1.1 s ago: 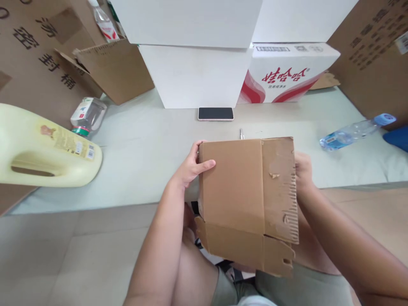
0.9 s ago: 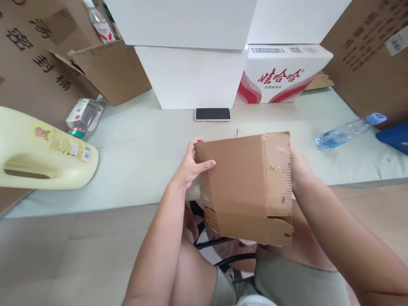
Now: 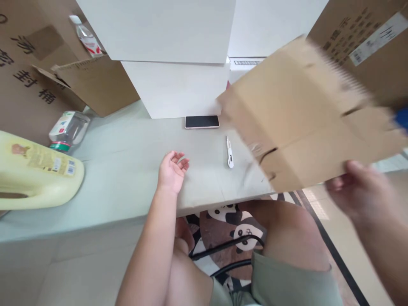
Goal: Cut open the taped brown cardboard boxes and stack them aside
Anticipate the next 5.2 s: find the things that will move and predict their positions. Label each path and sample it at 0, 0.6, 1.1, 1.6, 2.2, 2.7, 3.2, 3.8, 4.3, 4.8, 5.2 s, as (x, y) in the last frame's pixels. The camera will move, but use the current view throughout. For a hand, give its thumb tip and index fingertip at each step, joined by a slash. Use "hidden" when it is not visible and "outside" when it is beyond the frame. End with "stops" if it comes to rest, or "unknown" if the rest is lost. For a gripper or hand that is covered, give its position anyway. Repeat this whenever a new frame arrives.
brown cardboard box: (306, 119) (298, 97) stops
brown cardboard box: (101, 85) (101, 85) (101, 85) (104, 92) (112, 114) (210, 171) (207, 176) (191, 179) (186, 181) (195, 147) (203, 164)
left hand: (175, 150)/(175, 154) (174, 149)/(176, 152) (148, 155)/(152, 158) (122, 160)/(127, 163) (92, 183)/(94, 187) (150, 159)/(151, 144) (167, 152)/(180, 142) (139, 150)/(145, 146) (157, 154)/(163, 147) (162, 148)/(177, 160) (180, 153)/(178, 153)
right hand: (319, 167)/(329, 178) (333, 101)/(331, 102) (196, 129)/(193, 125) (71, 88)/(61, 68) (97, 120)/(97, 108) unknown

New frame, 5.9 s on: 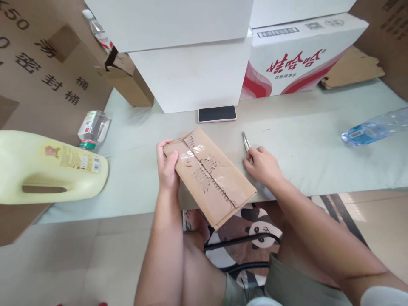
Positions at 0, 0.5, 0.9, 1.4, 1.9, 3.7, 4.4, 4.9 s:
brown cardboard box: (209, 177) (226, 167) (221, 170) (219, 170) (220, 168) (223, 167) (199, 170) (203, 156)
white utility knife: (247, 145) (315, 161) (251, 175) (247, 171) (255, 163) (296, 146) (244, 167) (244, 167)
left hand: (178, 149)/(170, 144) (186, 149)/(181, 147) (189, 152)/(184, 147) (190, 152)/(184, 147) (188, 152)/(184, 147) (183, 148)/(177, 145) (150, 149)/(155, 153) (168, 151)/(169, 151)
right hand: (247, 160)/(247, 158) (281, 151)/(287, 153) (223, 173)/(218, 165) (219, 168)/(213, 161) (224, 162)/(219, 155) (281, 140)/(282, 133) (241, 179)/(226, 178) (237, 175)/(240, 148)

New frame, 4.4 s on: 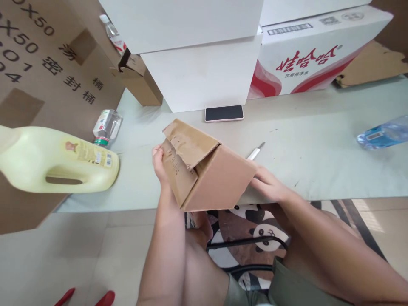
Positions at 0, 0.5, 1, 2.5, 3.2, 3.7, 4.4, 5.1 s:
brown cardboard box: (204, 168) (204, 156) (199, 154) (193, 161) (292, 96) hidden hidden hidden
brown cardboard box: (140, 82) (140, 82) (140, 82) (140, 82) (140, 82) (140, 82) (140, 82) (131, 96)
left hand: (158, 146)/(163, 150) (175, 148)/(175, 148) (160, 149)/(173, 148) (149, 150)/(163, 149) (159, 147)/(174, 144) (171, 144)/(184, 141) (163, 148)/(174, 148) (133, 163)/(135, 163)
right hand: (246, 178)/(231, 177) (243, 175)/(246, 147) (236, 177)/(242, 146) (260, 153)/(260, 142) (337, 138)/(325, 143) unknown

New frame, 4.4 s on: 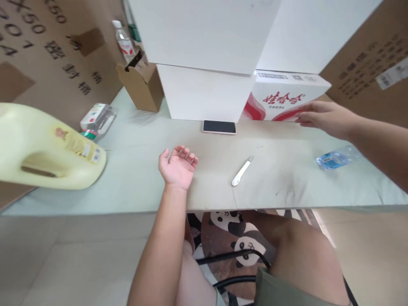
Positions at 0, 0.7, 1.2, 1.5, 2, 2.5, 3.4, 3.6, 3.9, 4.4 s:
brown cardboard box: (142, 85) (134, 97) (157, 123) (211, 148) (212, 165) (214, 160) (202, 158) (225, 156) (229, 162) (207, 175)
left hand: (167, 148)/(179, 149) (131, 160)/(136, 159) (121, 174)/(122, 180) (140, 157)/(142, 153) (161, 149)/(163, 140) (167, 149)/(166, 153) (164, 147)/(170, 142) unknown
right hand: (295, 115)/(293, 115) (125, 124)/(117, 116) (167, 133)/(170, 142) (235, 170)/(248, 159) (264, 185)/(268, 189) (254, 167)/(266, 148) (253, 169)/(234, 163) (253, 174)/(236, 161) (260, 166)/(255, 144) (242, 183)/(227, 165)

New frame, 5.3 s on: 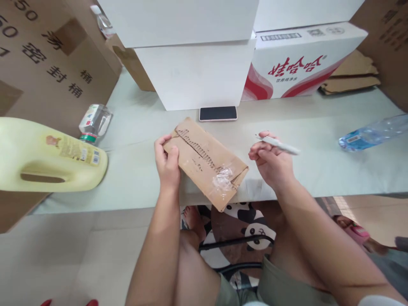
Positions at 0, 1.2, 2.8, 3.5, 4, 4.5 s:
brown cardboard box: (205, 163) (205, 161) (211, 147) (218, 152) (215, 161) (197, 149)
white utility knife: (279, 144) (274, 180) hidden hidden hidden hidden
left hand: (176, 144)/(170, 139) (177, 143)/(171, 138) (167, 146)/(171, 146) (182, 157)/(183, 155) unknown
right hand: (257, 151)/(259, 138) (245, 176)/(240, 176) (242, 170)/(231, 154) (252, 152)/(245, 151) (262, 153)/(249, 139) (257, 148)/(253, 141)

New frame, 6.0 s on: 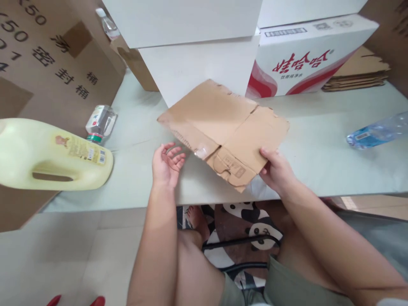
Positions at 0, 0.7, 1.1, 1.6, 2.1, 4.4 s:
brown cardboard box: (224, 132) (210, 137) (221, 130) (308, 86) outside hidden
brown cardboard box: (140, 68) (140, 68) (140, 68) (140, 68) (140, 68) (205, 155)
left hand: (165, 144)/(173, 145) (173, 148)/(168, 150) (164, 146)/(166, 149) (175, 147)/(176, 151) (181, 143)/(180, 150) (165, 145)/(158, 135)
right hand: (257, 150)/(256, 157) (236, 162)/(239, 173) (251, 158)/(250, 161) unknown

